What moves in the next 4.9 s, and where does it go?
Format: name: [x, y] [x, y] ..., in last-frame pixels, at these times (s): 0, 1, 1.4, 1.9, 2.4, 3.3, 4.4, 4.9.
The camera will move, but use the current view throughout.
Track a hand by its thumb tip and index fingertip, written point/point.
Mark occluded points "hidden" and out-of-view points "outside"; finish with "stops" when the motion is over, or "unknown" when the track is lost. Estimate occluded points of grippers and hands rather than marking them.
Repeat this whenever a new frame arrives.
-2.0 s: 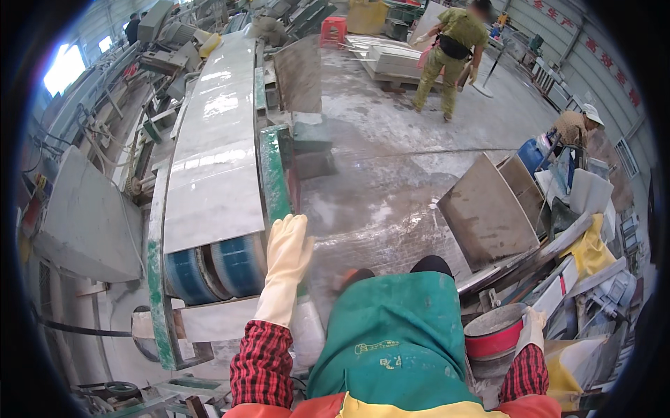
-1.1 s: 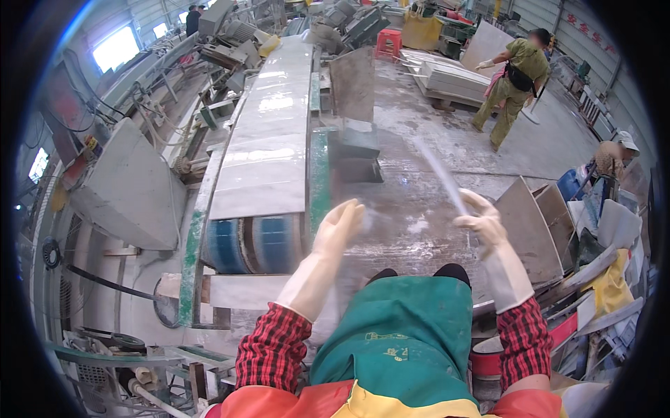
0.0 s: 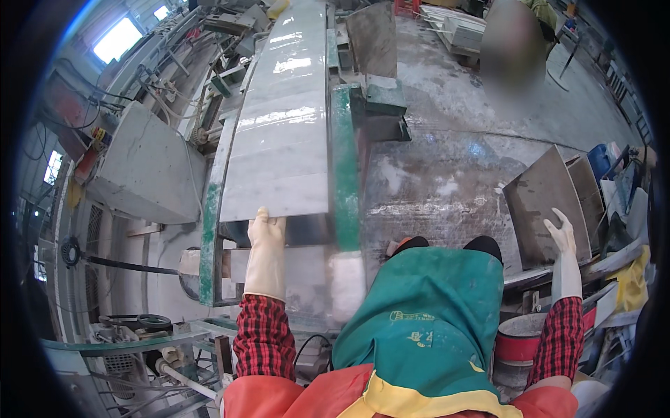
white marble tile strip: [274, 196] [283, 193] [283, 195] [285, 186] [280, 185] [286, 181] hidden [285, 175]
left hand: [263, 208]/[259, 203] [269, 224]/[253, 207] [275, 204]/[278, 169] [269, 212]/[276, 166] stops
right hand: [547, 222]/[555, 208] [577, 272]/[582, 266] [588, 302]/[597, 303] [591, 312]/[591, 317] [590, 310]/[591, 313] [587, 311]/[593, 313] [583, 315]/[588, 317] [580, 316]/[586, 318]

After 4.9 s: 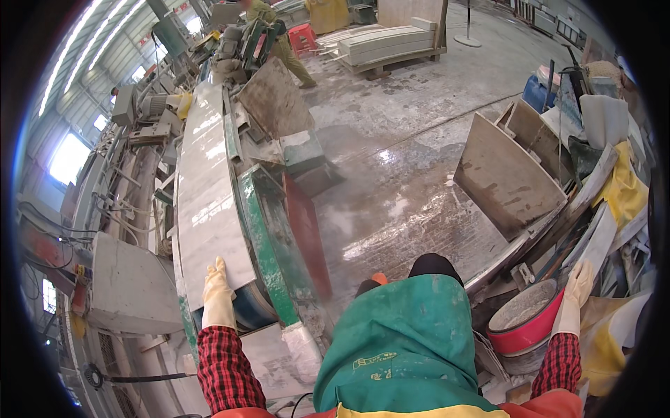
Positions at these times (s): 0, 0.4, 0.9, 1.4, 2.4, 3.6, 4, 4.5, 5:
white marble tile strip: [220, 279] [220, 277] [220, 276] [221, 275] [221, 271] [216, 260] stops
white marble tile strip: [598, 242] [597, 244] [596, 248] [594, 252] [591, 259] [490, 180] [240, 286] [228, 299] [226, 290]
left hand: [228, 297]/[218, 258] [228, 297]/[218, 257] [230, 295]/[218, 255] [230, 292]/[219, 252] [224, 275]/[221, 249] [310, 248]/[312, 234] [255, 285]/[259, 270] [229, 306]/[223, 301] [224, 300]/[222, 297]
right hand: [581, 265]/[589, 261] [579, 268]/[587, 263] [577, 272]/[586, 266] [575, 276]/[583, 270] [569, 282]/[579, 275] [497, 221]/[507, 186] [302, 297]/[275, 279] [454, 229]/[454, 206] [574, 254]/[581, 243]

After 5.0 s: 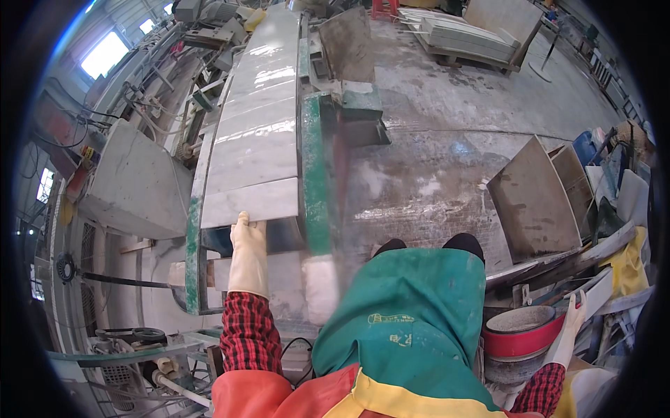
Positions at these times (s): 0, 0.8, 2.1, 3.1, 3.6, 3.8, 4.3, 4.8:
white marble tile strip: [250, 203] [249, 200] [251, 193] [247, 193] [249, 190] [250, 187] stops
left hand: [242, 213]/[240, 211] [244, 207]/[240, 206] [253, 213]/[256, 172] [250, 212]/[253, 169] [252, 210]/[254, 166] [252, 207]/[255, 165] [252, 207]/[255, 164] [253, 202]/[256, 163]
right hand: [573, 294]/[581, 288] [563, 298]/[573, 294] [581, 304]/[588, 307] stops

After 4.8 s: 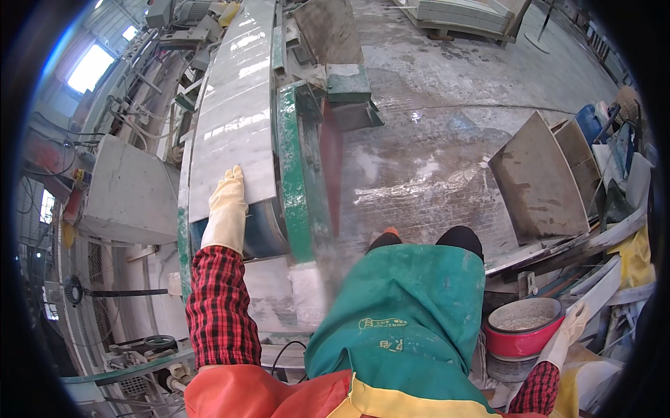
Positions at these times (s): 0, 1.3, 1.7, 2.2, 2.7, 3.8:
white marble tile strip: [231, 190] [232, 185] [230, 184] [231, 181] [232, 180] [218, 185]
white marble tile strip: [599, 294] [595, 297] [594, 297] [593, 299] [592, 299] [304, 169]
left hand: [237, 207]/[236, 166] [238, 198]/[238, 160] [239, 195]/[238, 159] [240, 185]/[238, 157] [242, 183]/[240, 155] [311, 184]/[326, 175]
right hand: [581, 303]/[587, 304] [575, 310]/[582, 308] [573, 311]/[580, 310] [570, 313]/[577, 312] [566, 307]/[576, 315] [367, 211]/[344, 178]

